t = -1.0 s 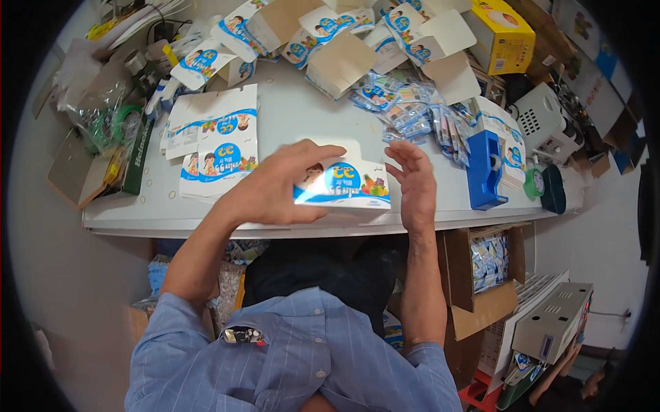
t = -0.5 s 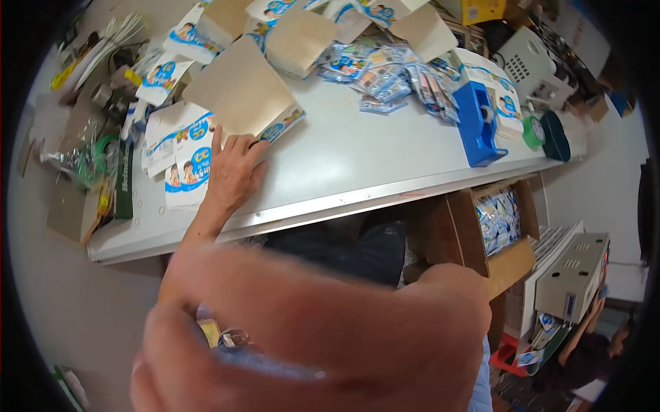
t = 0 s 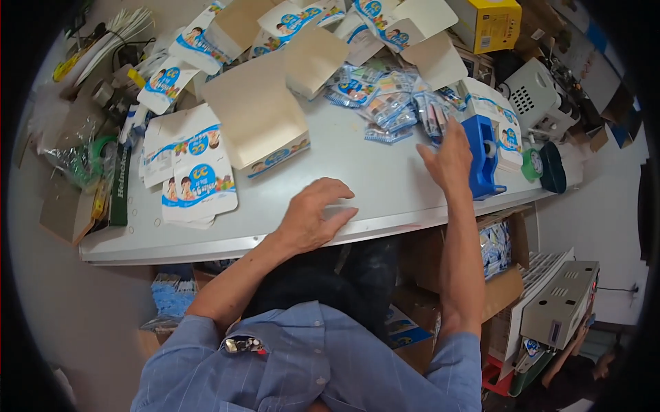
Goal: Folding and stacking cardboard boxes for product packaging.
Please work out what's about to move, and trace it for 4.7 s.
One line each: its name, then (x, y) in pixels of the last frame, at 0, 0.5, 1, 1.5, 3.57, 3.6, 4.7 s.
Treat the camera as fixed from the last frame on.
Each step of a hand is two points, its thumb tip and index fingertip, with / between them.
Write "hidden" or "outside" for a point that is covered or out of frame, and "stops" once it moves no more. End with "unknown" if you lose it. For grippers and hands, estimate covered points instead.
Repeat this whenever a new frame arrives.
bunch of blue sachets: (433, 113) (445, 108) (375, 143) (376, 156) (358, 192) (357, 192) (374, 188)
left hand: (348, 212)/(347, 197) (361, 200)/(359, 190) (375, 159)/(356, 122) (359, 182)/(355, 128) (332, 198)/(342, 160) (331, 195)/(342, 159) (338, 177)/(339, 170)
right hand: (424, 146)/(453, 118) (445, 123)/(450, 113) (376, 164)/(384, 137) (363, 173)/(373, 149) (342, 200)/(355, 175) (342, 200)/(355, 175) (379, 192)/(376, 167)

